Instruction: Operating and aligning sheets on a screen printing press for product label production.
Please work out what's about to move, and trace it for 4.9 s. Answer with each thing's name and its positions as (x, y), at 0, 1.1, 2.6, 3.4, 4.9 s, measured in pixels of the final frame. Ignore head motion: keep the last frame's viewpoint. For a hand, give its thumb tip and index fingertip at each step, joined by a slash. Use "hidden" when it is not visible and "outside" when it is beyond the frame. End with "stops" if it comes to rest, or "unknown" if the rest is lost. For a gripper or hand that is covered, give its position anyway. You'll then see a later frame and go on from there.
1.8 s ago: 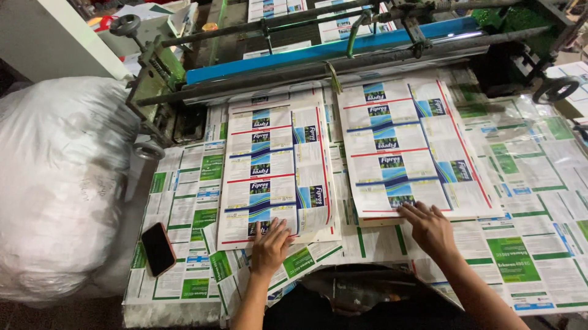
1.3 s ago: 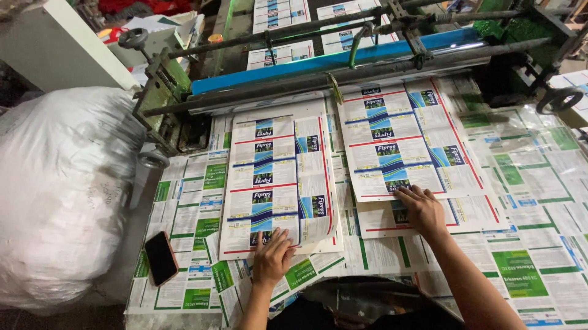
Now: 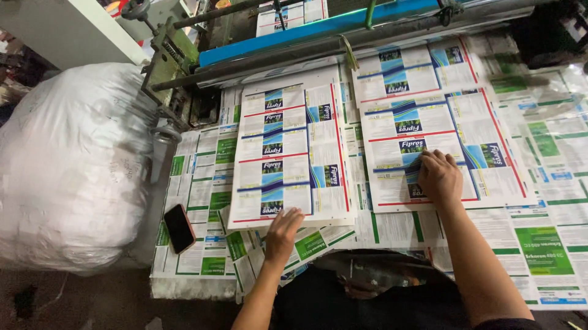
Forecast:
printed Fipros label sheet: (437, 149) (437, 149) (439, 125) (431, 110) (411, 61)
printed Fipros label sheet: (289, 153) (291, 118) (285, 83) hidden hidden
printed Fipros label sheet: hidden (289, 205) (287, 160) (288, 160) (287, 146)
left hand: (292, 218)/(300, 213) (291, 172)/(298, 165) (302, 221)/(301, 215) (301, 226)/(301, 219) (294, 211)/(305, 204)
right hand: (425, 162)/(422, 157) (424, 162)/(421, 157) (440, 189)/(427, 184) (427, 179)/(414, 165) (423, 169)/(416, 161)

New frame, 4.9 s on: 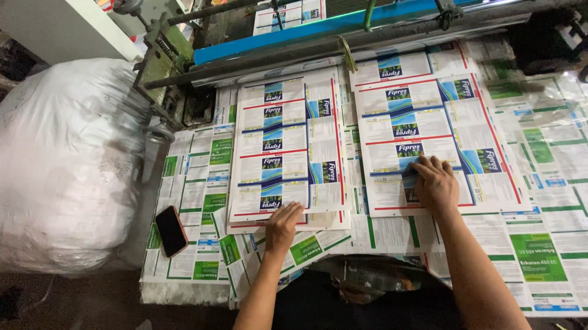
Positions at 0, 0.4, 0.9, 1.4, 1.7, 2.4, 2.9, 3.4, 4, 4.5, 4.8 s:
printed Fipros label sheet: (434, 144) (434, 144) (434, 144) (432, 140) (428, 134) (430, 119) (429, 102) (422, 79) (422, 79) hidden hidden
printed Fipros label sheet: (288, 147) (287, 124) (269, 108) (269, 108) (269, 108) hidden hidden hidden hidden hidden hidden
printed Fipros label sheet: hidden (266, 193) (266, 193) (266, 193) (266, 193) (266, 193) (266, 193) (299, 170) (294, 173) (285, 142) (287, 124)
left hand: (291, 212)/(302, 206) (294, 180)/(303, 176) (307, 197)/(304, 187) (307, 230)/(297, 210) (302, 226)/(296, 210) (304, 225)/(298, 209) (303, 225)/(298, 210) (294, 211)/(292, 209) (297, 223)/(302, 214) (290, 199)/(295, 197) (290, 182)/(297, 177)
right hand: (420, 172)/(413, 164) (419, 170)/(413, 163) (419, 177)/(415, 164) (426, 206)/(418, 197) (441, 197)/(430, 195) (426, 186)/(413, 176) (424, 176)/(413, 159) (424, 174)/(414, 159) stops

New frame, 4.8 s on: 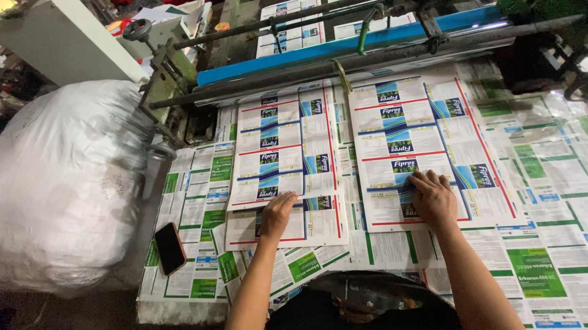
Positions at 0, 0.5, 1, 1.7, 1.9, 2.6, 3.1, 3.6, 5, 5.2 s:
printed Fipros label sheet: (424, 151) (424, 151) (424, 151) (422, 148) (418, 145) (413, 117) (406, 93) (406, 93) hidden hidden
printed Fipros label sheet: hidden hidden hidden hidden hidden (439, 188) (439, 188) (439, 188) (439, 188) (424, 178)
printed Fipros label sheet: (283, 145) (271, 131) (271, 131) (271, 131) hidden hidden hidden hidden hidden hidden
printed Fipros label sheet: (287, 223) (287, 223) (287, 223) (267, 182) (270, 178) (284, 177) (286, 173) (286, 168) (272, 125) (272, 125)
left hand: (289, 198)/(295, 194) (299, 206)/(300, 205) (307, 246)/(299, 228) (300, 236)/(295, 238) (300, 238)/(296, 239) (299, 237)/(295, 240) (285, 209)/(290, 207) (294, 228)/(300, 227) (309, 246)/(303, 224) (305, 240)/(303, 226)
right hand: (419, 186)/(411, 177) (418, 189)/(410, 177) (412, 236)/(412, 202) (429, 209)/(416, 205) (427, 211)/(408, 206) (418, 188)/(409, 169) (418, 184)/(415, 172) (419, 181)/(416, 172) (415, 231)/(416, 204) (423, 214)/(419, 211)

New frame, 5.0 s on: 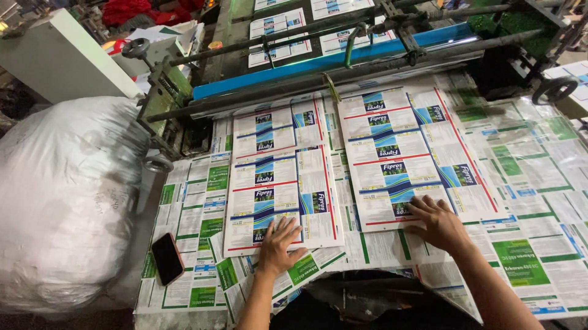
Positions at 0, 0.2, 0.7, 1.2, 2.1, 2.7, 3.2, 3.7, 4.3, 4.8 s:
printed Fipros label sheet: (415, 156) (412, 156) (403, 145) (409, 127) (388, 95) (388, 95) hidden hidden hidden hidden
printed Fipros label sheet: hidden hidden hidden hidden (416, 159) (416, 159) (416, 159) (416, 159) (416, 159) (422, 143)
printed Fipros label sheet: (283, 200) (283, 200) (283, 200) (283, 200) (290, 169) (281, 152) (324, 127) (363, 118) stops
printed Fipros label sheet: hidden hidden hidden hidden hidden hidden (325, 202) (325, 202) (325, 202) (319, 181)
left hand: (308, 248)/(300, 228) (303, 243)/(301, 230) (298, 243)/(298, 233) (299, 244)/(299, 233) (292, 239)/(297, 235) (284, 225)/(291, 221) (283, 204)/(289, 198) (296, 236)/(294, 219) (297, 249)/(293, 229) (289, 240)/(288, 239)
right hand: (408, 229)/(407, 204) (414, 213)/(410, 210) (419, 217)/(403, 209) (408, 191)/(394, 179) (408, 184)/(404, 173) (406, 181)/(403, 172) (408, 185)/(405, 175) (406, 187)/(403, 174) (402, 227)/(401, 196) (411, 196)/(411, 202)

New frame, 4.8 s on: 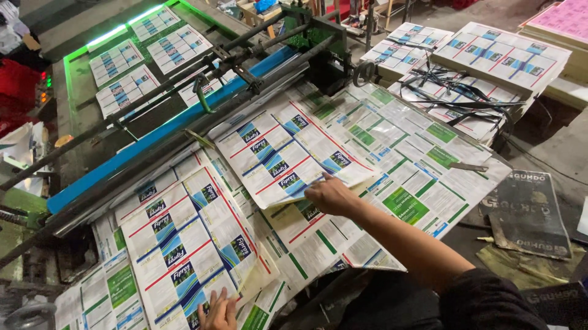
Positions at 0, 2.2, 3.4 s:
printed Fipros label sheet: (292, 152) (255, 131) hidden
printed Fipros label sheet: (193, 249) (211, 232) (95, 247)
left hand: (234, 298)/(234, 296) (219, 311)/(221, 299) (215, 260)/(216, 257)
right hand: (311, 197)/(314, 202) (303, 193)/(297, 182) (307, 192)/(302, 180)

